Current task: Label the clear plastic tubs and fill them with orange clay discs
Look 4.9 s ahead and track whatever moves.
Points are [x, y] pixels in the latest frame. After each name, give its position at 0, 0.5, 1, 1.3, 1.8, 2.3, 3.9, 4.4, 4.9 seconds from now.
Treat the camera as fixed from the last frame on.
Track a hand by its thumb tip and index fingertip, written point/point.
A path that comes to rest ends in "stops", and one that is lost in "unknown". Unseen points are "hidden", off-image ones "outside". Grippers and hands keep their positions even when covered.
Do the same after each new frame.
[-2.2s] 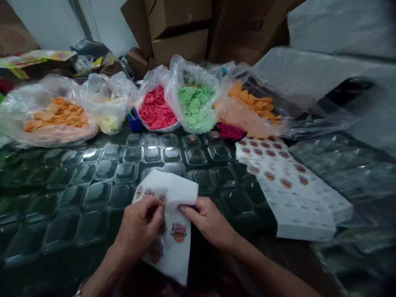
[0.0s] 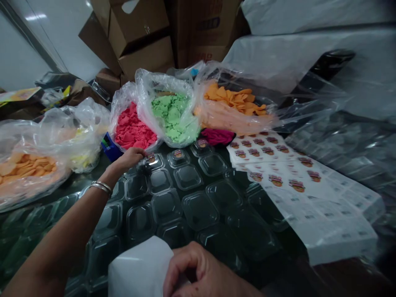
white sticker sheet with burger logos: [141, 271] [141, 291] outside outside outside [179, 281] hidden hidden [165, 280]
burger logo sticker: hidden hidden hidden outside outside [207, 294] [129, 163] [129, 164] [132, 165]
left hand: [143, 160]/[148, 160] [155, 160]/[150, 155] [149, 267]/[155, 241] [141, 244]/[140, 229] [178, 282]/[181, 277] outside [120, 162]/[124, 161] [120, 163]/[125, 163] [134, 165]/[129, 160]
right hand: outside outside outside/[224, 285] outside/[231, 266] outside outside unknown

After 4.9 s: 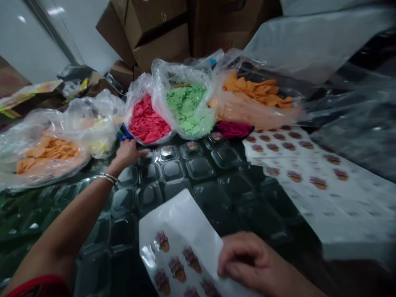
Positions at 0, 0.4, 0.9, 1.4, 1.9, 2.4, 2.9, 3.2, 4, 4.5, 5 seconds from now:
white sticker sheet with burger logos: [181, 252] outside [237, 286] [217, 263] [213, 250] [208, 237] [208, 246] [203, 248] [223, 197] [272, 223] [210, 286]
burger logo sticker: hidden hidden hidden hidden [208, 269] [204, 254] [198, 261] [184, 242] [164, 222] [144, 207] [174, 240]
left hand: [148, 153]/[144, 149] [200, 285]/[214, 239] [227, 276]/[225, 275] outside/[208, 289] [203, 282]/[204, 276] [204, 265]/[203, 264] [197, 274]/[198, 263] [176, 234]/[179, 240] [159, 224]/[161, 227] [135, 206]/[139, 209] [176, 249]/[182, 251]
right hand: [225, 271]/[221, 284] outside/[250, 270] outside/[230, 276] unknown

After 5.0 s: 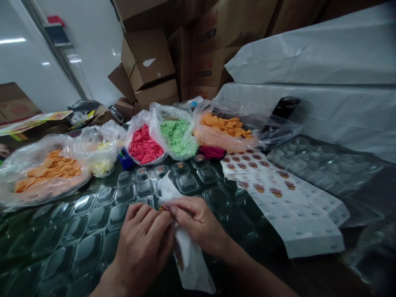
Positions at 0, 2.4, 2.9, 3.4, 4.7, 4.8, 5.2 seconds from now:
white sticker sheet with burger logos: [186, 239] [262, 230] [255, 237] [280, 245] [296, 248] [296, 249] [306, 250]
burger logo sticker: [165, 210] [125, 175] [125, 172] stops
burger logo sticker: hidden hidden [291, 293] [291, 293] [267, 258] [268, 262] [261, 235]
left hand: [166, 222]/[170, 222] [139, 164]/[137, 165] [224, 224]/[213, 199] [241, 210]/[241, 203] [262, 271]/[265, 280] [261, 272]/[267, 284] [255, 241]/[259, 248]
right hand: [169, 206]/[176, 225] [296, 244]/[268, 249] outside/[333, 239] outside/[281, 276] [279, 280]/[262, 248] [281, 284]/[263, 250] [306, 292]/outside

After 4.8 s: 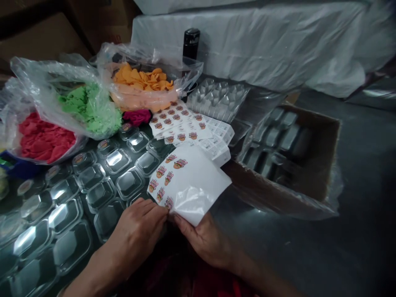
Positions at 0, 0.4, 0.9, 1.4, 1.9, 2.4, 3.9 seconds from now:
white sticker sheet with burger logos: [187, 181] [200, 176] [217, 165] [214, 171] [256, 171] [246, 168] [219, 165]
burger logo sticker: [169, 204] [159, 187] [205, 204] [168, 177] [142, 158] [147, 158] hidden
left hand: [163, 215]/[171, 220] [156, 195]/[160, 198] [204, 214]/[207, 217] [198, 209]/[201, 216] [136, 155]/[133, 161] [142, 156]/[138, 160] [176, 157]/[181, 144]
right hand: [175, 217]/[164, 197] [196, 207]/[193, 221] [204, 188]/[197, 197] [199, 198]/[192, 199] [217, 188]/[211, 193] [212, 180]/[207, 185] [210, 202]/[201, 218]

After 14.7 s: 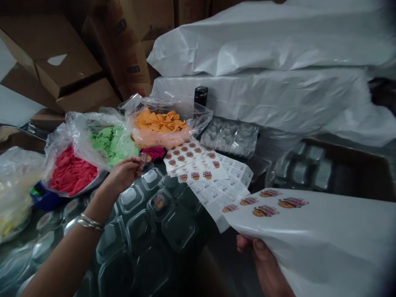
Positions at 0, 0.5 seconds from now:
white sticker sheet with burger logos: [312, 235] [317, 259]
burger logo sticker: [145, 158] [126, 162]
left hand: [139, 165]/[138, 160] [122, 174]/[122, 164]
right hand: [256, 237]/[245, 247] [239, 245]/[235, 244]

